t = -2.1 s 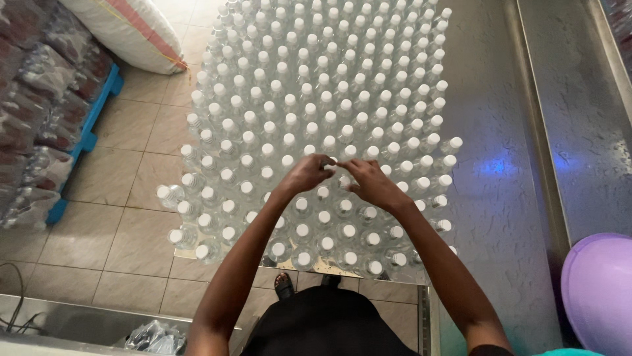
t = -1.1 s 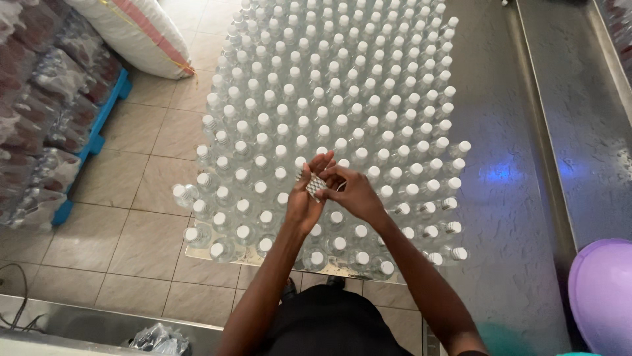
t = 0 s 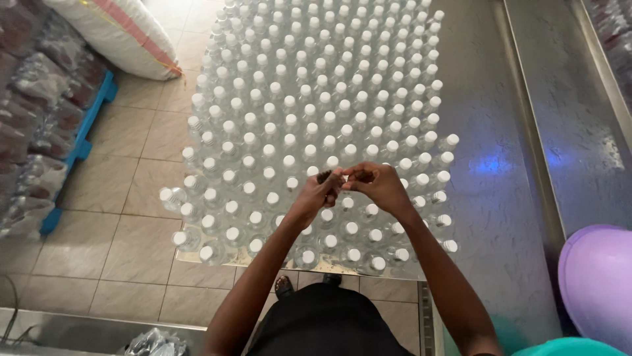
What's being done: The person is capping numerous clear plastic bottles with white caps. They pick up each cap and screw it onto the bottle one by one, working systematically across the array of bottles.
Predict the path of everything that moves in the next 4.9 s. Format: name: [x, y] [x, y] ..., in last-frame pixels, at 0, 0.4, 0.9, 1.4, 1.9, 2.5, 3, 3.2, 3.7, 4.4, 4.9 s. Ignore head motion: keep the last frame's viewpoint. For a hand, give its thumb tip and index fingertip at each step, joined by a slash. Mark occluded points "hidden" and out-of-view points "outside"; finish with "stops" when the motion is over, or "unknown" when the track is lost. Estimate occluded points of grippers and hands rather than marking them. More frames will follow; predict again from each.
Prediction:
stack of patterned plastic cap seals: [324, 178] [342, 173] [353, 166] [365, 165] [368, 171] [359, 172] [349, 174] [331, 188] [312, 191] [335, 190] [372, 180]
clear plastic cap seal: [345, 179] [364, 180] [380, 179] [382, 177] [378, 186] [375, 185] [377, 187] [375, 187] hidden hidden hidden
clear plastic cap seal: hidden hidden hidden hidden hidden hidden hidden hidden hidden [353, 197] [398, 187]
left hand: [340, 170]/[341, 185] [365, 178]/[363, 179] [375, 170]/[373, 170] [377, 171]/[377, 171] [374, 179]/[373, 180] [370, 181]/[370, 176] [362, 182]/[366, 171] [341, 170]/[352, 166] [314, 177]/[336, 169] [347, 181]/[355, 191] [394, 186]/[393, 187]
right hand: [344, 188]/[345, 174] [371, 186]/[370, 179] [384, 181]/[388, 175] [387, 178]/[390, 177] [384, 186]/[387, 184] [382, 195]/[381, 180] [379, 197]/[371, 183] [378, 197]/[370, 185] [319, 205]/[323, 190] [354, 201]/[357, 193] [401, 195]/[406, 188]

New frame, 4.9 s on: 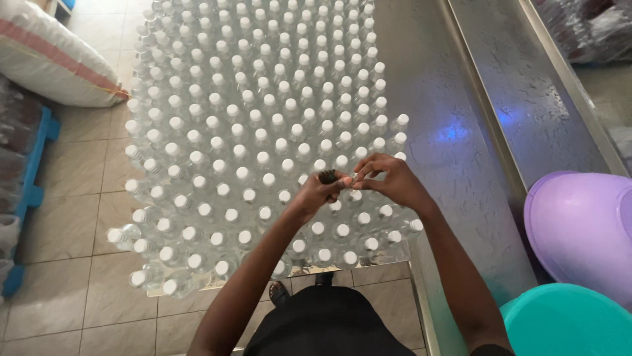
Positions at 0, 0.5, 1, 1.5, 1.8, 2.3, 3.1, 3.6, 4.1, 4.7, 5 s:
stack of patterned plastic cap seals: [327, 178] [348, 161] hidden hidden hidden hidden [315, 169] [289, 168] [278, 205] [278, 224] [301, 211]
clear plastic cap seal: [352, 181] [364, 166] [361, 172] [361, 173] [361, 172] [360, 173] [358, 175] [359, 175] hidden hidden hidden
left hand: [349, 180]/[349, 180] [358, 164]/[359, 161] [355, 171]/[356, 171] [354, 174]/[358, 165] [355, 170]/[359, 157] [358, 173]/[362, 159] [322, 178]/[326, 163] [306, 168]/[314, 160] [269, 182]/[285, 176] [268, 199]/[284, 197] [292, 191]/[309, 189]
right hand: [354, 190]/[358, 181] [373, 168]/[376, 167] [367, 174]/[371, 173] [363, 180]/[361, 166] [364, 184]/[359, 168] [366, 183]/[358, 166] [362, 185]/[353, 173] [360, 184]/[352, 178] [298, 196]/[302, 191] [289, 223]/[292, 214] [317, 209]/[321, 200]

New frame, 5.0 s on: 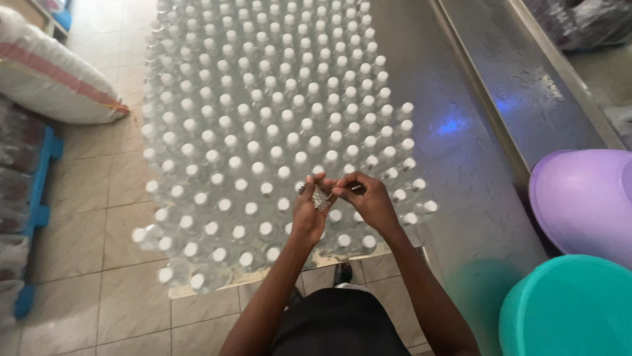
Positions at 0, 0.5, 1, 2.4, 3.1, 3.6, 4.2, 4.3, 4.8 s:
stack of patterned plastic cap seals: [317, 197] [357, 149] [375, 135] [374, 137] [373, 137] [371, 140] [367, 136] [366, 135] [362, 131]
clear plastic cap seal: [331, 193] [379, 151] [396, 139] [398, 142] [389, 142] [387, 148] stops
left hand: [307, 178]/[323, 175] [377, 147]/[370, 159] [395, 130]/[389, 144] [393, 142]/[391, 142] [384, 142]/[384, 140] [380, 147]/[381, 146] [382, 154]/[383, 149] [382, 155]/[382, 148] [378, 131]/[380, 128]
right hand: [334, 191]/[337, 183] [386, 156]/[385, 145] [400, 144]/[401, 138] [402, 142]/[403, 137] [397, 141]/[399, 140] [396, 145]/[399, 144] [395, 150]/[396, 149] [395, 153]/[395, 147] [395, 154]/[385, 146]

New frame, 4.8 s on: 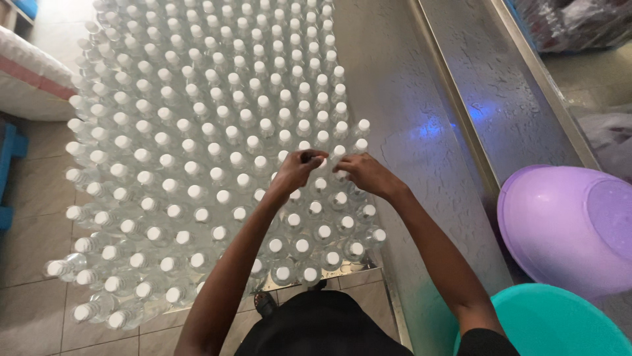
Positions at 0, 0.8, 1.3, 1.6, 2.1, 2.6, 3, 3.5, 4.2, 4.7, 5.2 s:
stack of patterned plastic cap seals: [306, 157] [279, 202] [286, 209] [298, 197] [341, 162] [342, 154] [346, 153] [348, 157] [349, 159] [342, 150] [235, 213]
clear plastic cap seal: hidden hidden hidden [326, 188] [354, 165] [365, 162] [364, 158] [362, 163] [362, 166] [363, 165] [362, 170]
left hand: [323, 159]/[327, 154] [267, 180]/[285, 169] [276, 187]/[298, 178] [292, 178]/[312, 182] [356, 158]/[349, 171] [364, 159]/[360, 158] [360, 156]/[361, 153] [356, 165]/[357, 160] [354, 165]/[355, 163] [351, 154]/[355, 150] [255, 204]/[260, 196]
right hand: [347, 180]/[335, 172] [298, 191]/[300, 187] [292, 205]/[298, 196] [329, 192]/[333, 178] [358, 171]/[362, 163] [372, 164]/[374, 161] [371, 156]/[374, 155] [369, 165]/[370, 163] [364, 173]/[363, 157] [366, 175]/[360, 155] [366, 177]/[355, 169]

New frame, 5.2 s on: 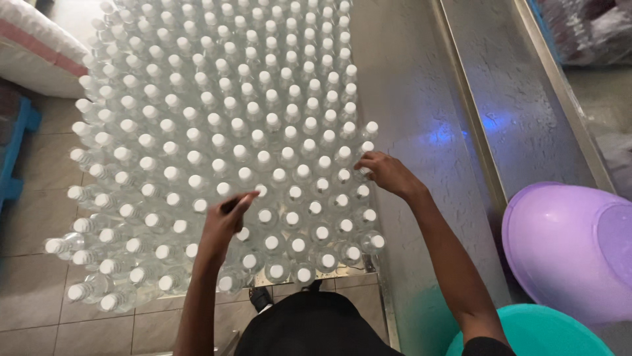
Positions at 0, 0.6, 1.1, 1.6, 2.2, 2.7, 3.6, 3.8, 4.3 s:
stack of patterned plastic cap seals: [229, 206] [183, 259] [172, 266] [202, 268] [190, 291] [159, 321] [126, 353] [136, 351] [111, 341]
clear plastic cap seal: [363, 171] [364, 171] [342, 177] hidden hidden hidden hidden hidden hidden
left hand: [249, 198]/[256, 191] [204, 248]/[216, 238] [194, 255]/[209, 245] [182, 252]/[209, 236] [176, 273]/[213, 252] [140, 314]/[186, 287] [104, 333]/[136, 324] [115, 324]/[152, 319] [134, 324]/[149, 325]
right hand: [367, 179]/[357, 171] [369, 181]/[355, 171] [342, 185]/[336, 180] [287, 205]/[282, 196] [209, 282]/[213, 271] [166, 324]/[169, 320] [133, 338]/[136, 331] [133, 343]/[137, 328] [144, 324]/[150, 316]

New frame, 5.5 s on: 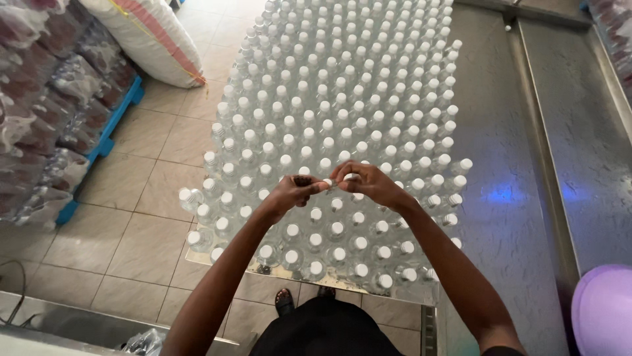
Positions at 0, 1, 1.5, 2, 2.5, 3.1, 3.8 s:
stack of patterned plastic cap seals: [302, 181] [314, 166] [313, 170] hidden hidden hidden [270, 181]
left hand: [326, 185]/[327, 188] [326, 176]/[326, 172] [324, 180]/[325, 177] [321, 191]/[325, 181] [323, 190]/[322, 182] [324, 190]/[320, 181] [291, 175]/[296, 174]
right hand: [339, 185]/[338, 184] [332, 179]/[334, 175] [331, 179]/[335, 176] [332, 188]/[330, 175] [330, 193]/[328, 177] [327, 194]/[327, 180] [329, 193]/[321, 185]

